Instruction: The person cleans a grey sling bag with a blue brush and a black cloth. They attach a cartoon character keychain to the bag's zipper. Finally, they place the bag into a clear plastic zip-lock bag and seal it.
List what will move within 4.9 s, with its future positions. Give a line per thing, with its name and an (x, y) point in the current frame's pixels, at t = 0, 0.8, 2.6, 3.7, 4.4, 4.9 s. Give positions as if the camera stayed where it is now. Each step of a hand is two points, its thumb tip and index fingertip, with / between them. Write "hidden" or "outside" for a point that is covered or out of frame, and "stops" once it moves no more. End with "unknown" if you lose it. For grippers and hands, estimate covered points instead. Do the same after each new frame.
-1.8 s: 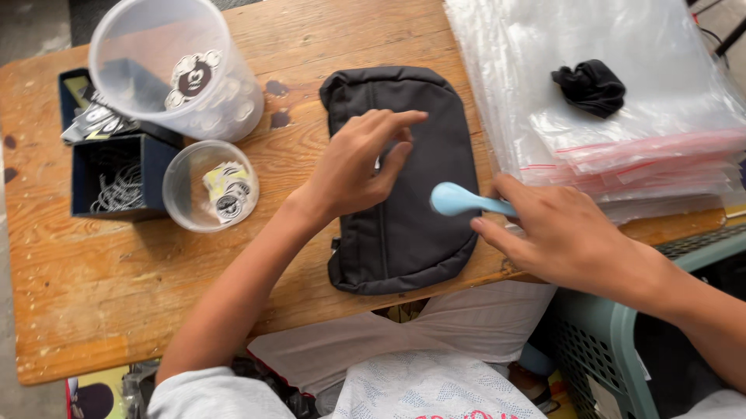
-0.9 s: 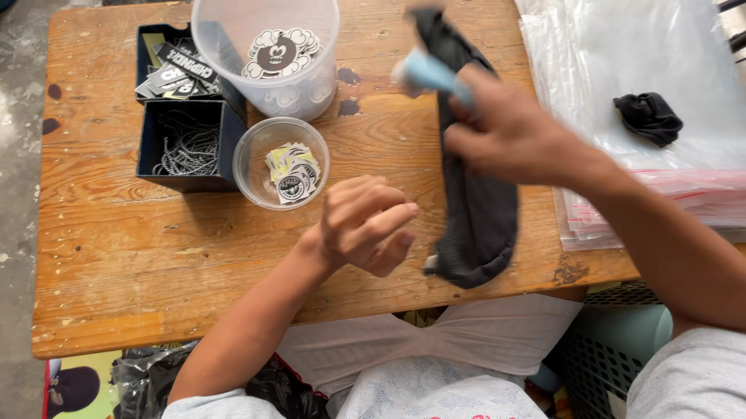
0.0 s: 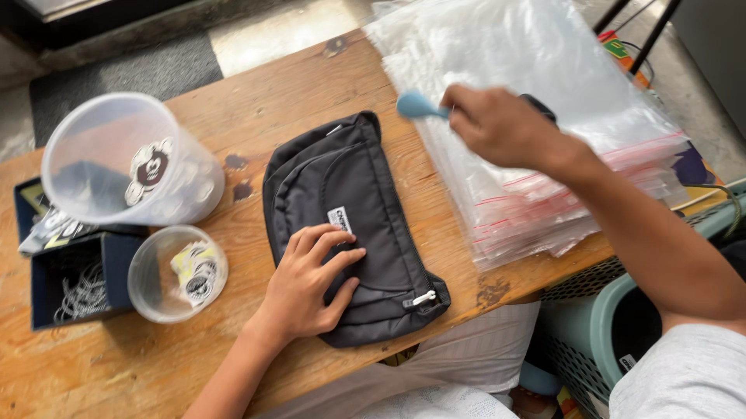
light blue brush: (434, 109) (490, 63) stops
cartoon skull-and-bones keychain charm: hidden hidden (25, 167) (16, 244) (363, 247) (355, 236)
silver ball chain: hidden hidden hidden outside (396, 180) (401, 228)
left hand: (356, 278)/(362, 255) (290, 278)/(296, 276) outside outside (361, 257)/(361, 250) (346, 253)/(342, 252)
right hand: (451, 115)/(450, 120) (360, 122)/(352, 94) (13, 117)/(41, 146) outside (409, 157)/(405, 168) (406, 199)/(396, 201)

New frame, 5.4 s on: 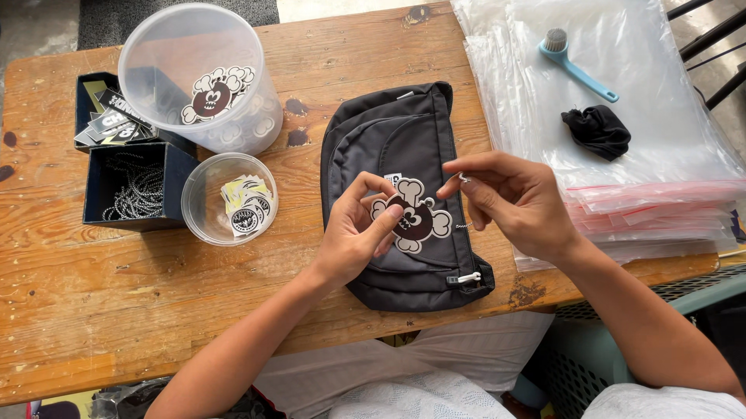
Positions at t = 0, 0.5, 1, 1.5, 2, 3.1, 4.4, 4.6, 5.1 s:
silver ball chain: (464, 207) (454, 219) (452, 218) (448, 214) (450, 213) (454, 222) (457, 228) stops
right hand: (464, 182)/(447, 164) (440, 205)/(432, 199) (442, 202)/(436, 201) (439, 204)/(434, 206) (439, 210)/(430, 207) (440, 209)/(434, 209) (443, 206)/(427, 204) (446, 205)/(442, 183) (447, 206)/(441, 200)

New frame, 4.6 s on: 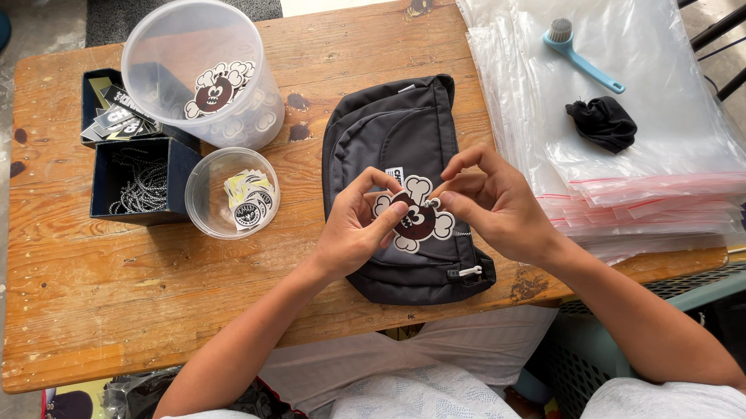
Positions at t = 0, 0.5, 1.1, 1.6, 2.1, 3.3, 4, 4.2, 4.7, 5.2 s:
cartoon skull-and-bones keychain charm: (415, 215) (416, 229) (426, 250) (459, 259) stops
silver ball chain: (452, 223) (457, 223) (457, 238) (469, 235) (466, 236) (480, 221) (484, 221) (483, 220) (466, 231) (487, 244)
left hand: (403, 205)/(402, 193) (404, 208)/(405, 195) (410, 225)/(418, 218) (458, 257)/(483, 205) (466, 260)/(469, 218) (479, 227)/(465, 237) (488, 224)/(489, 227) (483, 221)/(483, 227) (475, 223)/(486, 225) (477, 242)/(484, 245)
right hand: (445, 197)/(442, 175) (446, 198)/(440, 192) (482, 227)/(481, 227) (467, 235)/(466, 234) (478, 235)/(468, 224) (498, 221)/(504, 205) (493, 220)/(486, 219) (494, 219)/(488, 213) (482, 247)/(480, 242) (512, 229)/(498, 211)

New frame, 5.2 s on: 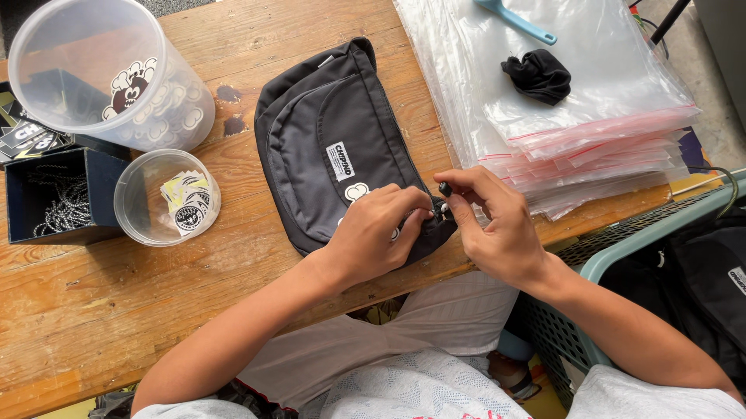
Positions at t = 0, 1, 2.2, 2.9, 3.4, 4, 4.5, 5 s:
silver ball chain: (431, 212) (435, 209) (435, 216) (431, 219) (429, 224) (428, 231) (426, 236) (428, 237)
left hand: (422, 212)/(429, 213) (426, 214)/(430, 217) (430, 218)/(434, 213) (427, 213)/(428, 209) (424, 215)/(428, 212) (423, 222)/(424, 216) (419, 237)/(414, 235) (418, 236)/(414, 237)
right hand: (453, 193)/(436, 177) (446, 198)/(439, 188) (447, 199)/(447, 198) (449, 225)/(452, 224) (446, 235)/(453, 235) (440, 238)/(455, 240) stops

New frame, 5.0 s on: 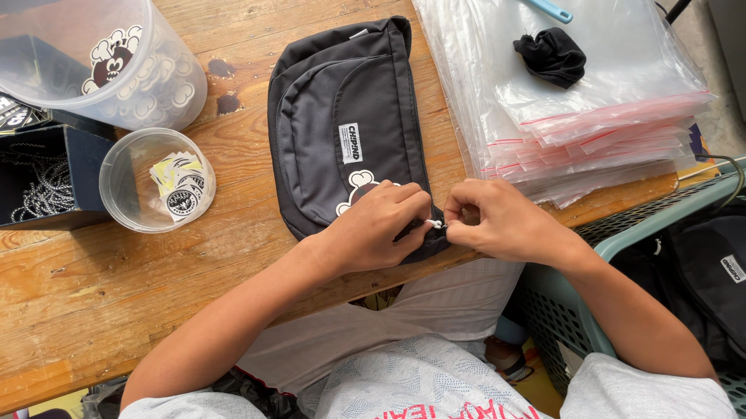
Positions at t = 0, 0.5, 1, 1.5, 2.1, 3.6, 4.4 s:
silver ball chain: (435, 223) (452, 221) (423, 215) (422, 212) (415, 209) stops
left hand: (425, 223)/(422, 224) (431, 202)/(433, 194) (392, 197)/(410, 178) (408, 197)/(409, 197) (409, 196)/(411, 200) (408, 206)/(409, 200) (410, 199)/(419, 202)
right hand: (443, 229)/(462, 228) (457, 222)/(455, 223) (447, 208)/(436, 195) (432, 193)/(447, 156) (420, 198)/(425, 178) (418, 202)/(422, 201) (425, 192)/(417, 198)

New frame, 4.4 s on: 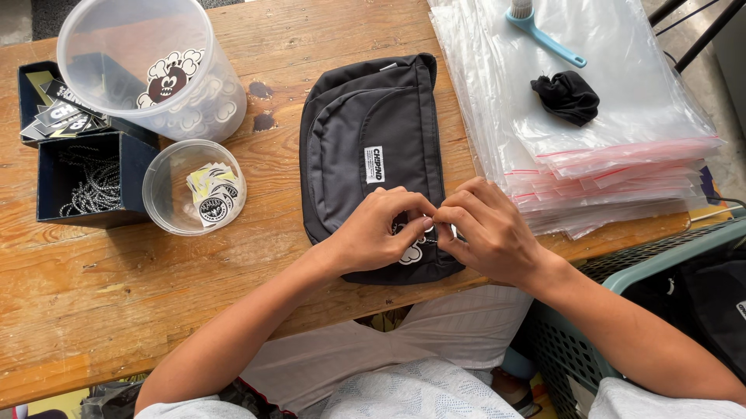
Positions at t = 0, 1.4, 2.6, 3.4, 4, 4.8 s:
cartoon skull-and-bones keychain charm: (408, 237) (427, 226) (435, 226) (438, 233) stops
silver ball chain: (431, 228) (437, 229) (439, 222) (437, 219) stops
right hand: (445, 214)/(437, 219) (444, 224)/(448, 235) (445, 217)/(442, 219) (449, 216)/(446, 228) (448, 216)/(443, 223) (455, 210)/(450, 219)

